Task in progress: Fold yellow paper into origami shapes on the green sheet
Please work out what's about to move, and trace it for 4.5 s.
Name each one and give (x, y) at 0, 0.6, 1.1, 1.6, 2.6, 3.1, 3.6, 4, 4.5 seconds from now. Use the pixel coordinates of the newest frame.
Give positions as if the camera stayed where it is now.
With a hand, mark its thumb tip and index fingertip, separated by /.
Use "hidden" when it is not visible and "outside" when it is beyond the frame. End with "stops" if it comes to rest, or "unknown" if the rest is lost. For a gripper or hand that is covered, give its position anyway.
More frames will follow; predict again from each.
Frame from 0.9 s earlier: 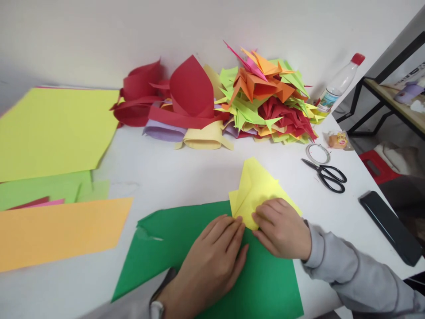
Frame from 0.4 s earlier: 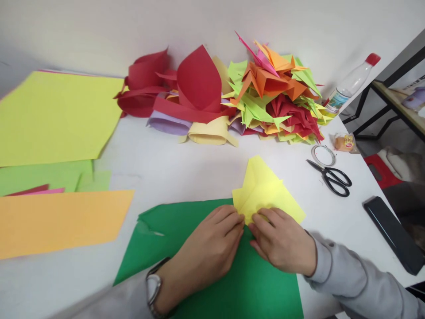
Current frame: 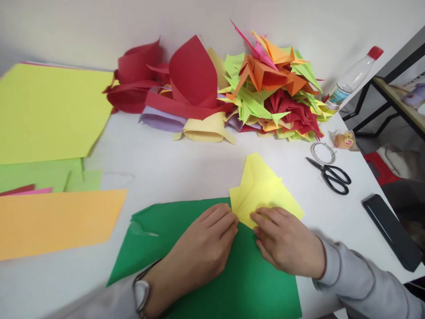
folded yellow origami paper: (263, 191) (263, 191) (263, 195) (264, 196) (252, 197) (259, 198) stops
left hand: (235, 231)/(239, 233) (230, 220)/(236, 222) (236, 224)/(238, 224) (239, 233)/(246, 235) (232, 245)/(238, 247) (239, 246)/(244, 244) unknown
right hand: (255, 237)/(253, 234) (253, 240)/(254, 233) (258, 231)/(254, 224) (256, 233)/(250, 227) (260, 235)/(254, 223) (258, 236)/(250, 229) (259, 241)/(252, 233) stops

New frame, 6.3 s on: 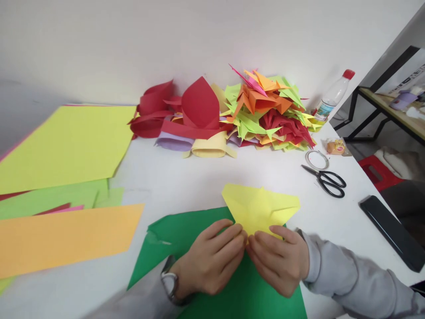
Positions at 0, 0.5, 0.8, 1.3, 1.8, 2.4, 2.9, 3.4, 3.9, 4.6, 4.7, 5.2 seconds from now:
folded yellow origami paper: (260, 209) (259, 225) (260, 223) (263, 209) (271, 211) (266, 209) (257, 208) (252, 209) (263, 209) (242, 209) (239, 209) (235, 210)
left hand: (238, 250)/(249, 248) (237, 231)/(246, 227) (240, 230)/(248, 228) (241, 239)/(250, 235) (239, 239)/(248, 235) (238, 238)/(243, 240) (238, 254)/(253, 252) (239, 253)/(250, 253) (232, 233)/(235, 239) (238, 258)/(254, 253) (238, 260)/(254, 256) (236, 248)/(249, 244)
right hand: (258, 265)/(248, 255) (250, 280)/(252, 273) (252, 276)/(251, 271) (259, 255)/(254, 251) (259, 255)/(256, 253) (261, 254)/(257, 250) (261, 255)/(253, 252) (259, 258)/(255, 257) (264, 246)/(268, 254) (263, 244)/(257, 240) (263, 244)/(255, 239) (267, 229)/(259, 225)

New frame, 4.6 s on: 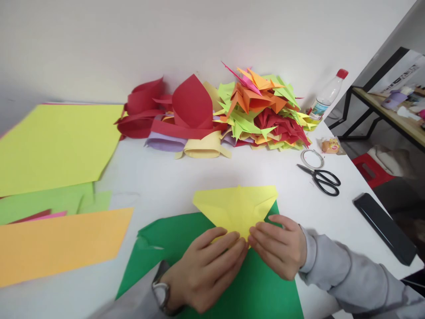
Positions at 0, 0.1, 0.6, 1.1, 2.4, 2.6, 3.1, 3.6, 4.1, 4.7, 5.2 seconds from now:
folded yellow origami paper: (237, 211) (233, 211) (229, 211) (233, 212) (233, 207) (238, 208) (240, 216) (241, 216) (243, 217) (243, 218) (238, 209)
left hand: (233, 261)/(249, 255) (233, 264)/(249, 258) (231, 251)/(244, 246) (234, 249)/(243, 250) (238, 257)/(249, 251) (237, 259)/(251, 252) (240, 269)/(253, 267) (236, 262)/(254, 256) (234, 265)/(250, 259) (235, 264)/(247, 259) (234, 244)/(241, 245)
right hand: (259, 246)/(252, 242) (259, 245)/(251, 240) (263, 230)/(254, 226) (262, 225)/(260, 221) (257, 250)/(249, 245) (256, 249)/(249, 244) (259, 239)/(252, 236) (256, 252)/(251, 248) (260, 233)/(256, 231) (266, 217)/(261, 217) (260, 231)/(249, 226)

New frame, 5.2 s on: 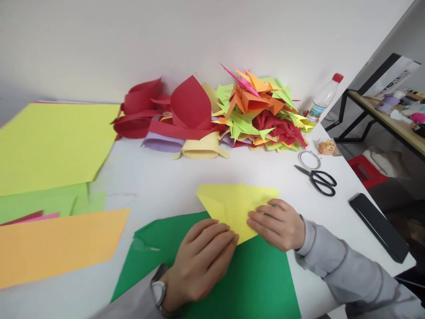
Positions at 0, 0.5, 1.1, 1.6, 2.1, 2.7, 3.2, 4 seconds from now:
folded yellow origami paper: (236, 209) (237, 211) (236, 209) (235, 212) (240, 204) (235, 204) (217, 202) (239, 209)
left hand: (233, 244)/(240, 245) (236, 253)/(245, 251) (237, 252)/(247, 248) (235, 257)/(246, 256) (236, 249)/(241, 251) (236, 244)/(235, 246) (227, 243)/(230, 244) (210, 216)/(223, 211)
right hand: (258, 231)/(247, 226) (254, 244)/(247, 238) (252, 244)/(245, 237) (255, 244)/(248, 237) (264, 226)/(253, 221) (264, 221)/(249, 218) (253, 216)/(238, 208) (268, 219)/(254, 215)

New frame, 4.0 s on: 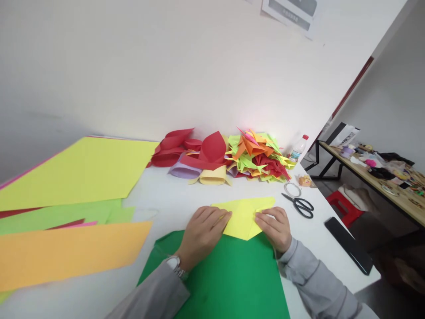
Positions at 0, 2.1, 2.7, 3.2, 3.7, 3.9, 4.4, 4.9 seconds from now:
folded yellow origami paper: (244, 217) (235, 223) (242, 223) (227, 247) (229, 251) (229, 249) (231, 248) (235, 242)
left hand: (225, 221)/(233, 219) (228, 217)/(218, 235) (221, 210)/(222, 223) (223, 222)/(226, 215) (223, 243)/(226, 234) (223, 240)/(226, 243) (221, 234)/(231, 231) (227, 219)/(229, 219)
right hand: (263, 226)/(254, 221) (265, 207)/(266, 219) (266, 205)/(268, 214) (259, 222)/(254, 212) (249, 239)/(240, 234) (250, 238)/(239, 233) (247, 237)/(238, 228) (245, 217)/(244, 218)

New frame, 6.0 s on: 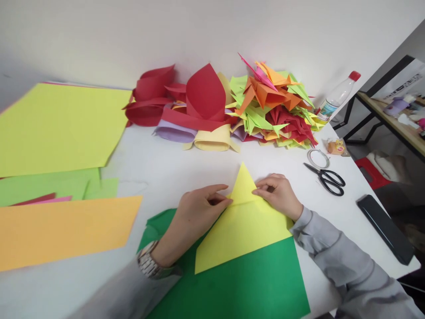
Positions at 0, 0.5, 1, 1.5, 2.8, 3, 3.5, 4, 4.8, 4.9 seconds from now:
left hand: (231, 199)/(229, 188) (229, 199)/(229, 189) (225, 204)/(240, 202) (226, 204)/(241, 202) (231, 203)/(240, 200) (230, 204)/(240, 204) (227, 208)/(247, 204) (231, 210)/(248, 204) (216, 210)/(235, 211) (216, 210)/(235, 212)
right hand: (251, 192)/(254, 190) (251, 191)/(254, 190) (255, 197)/(254, 188) (257, 195)/(255, 188) (256, 197)/(252, 199) (255, 198)/(253, 198) (254, 197)/(253, 199) (255, 206)/(246, 204) (267, 201)/(256, 207) (267, 200)/(257, 208)

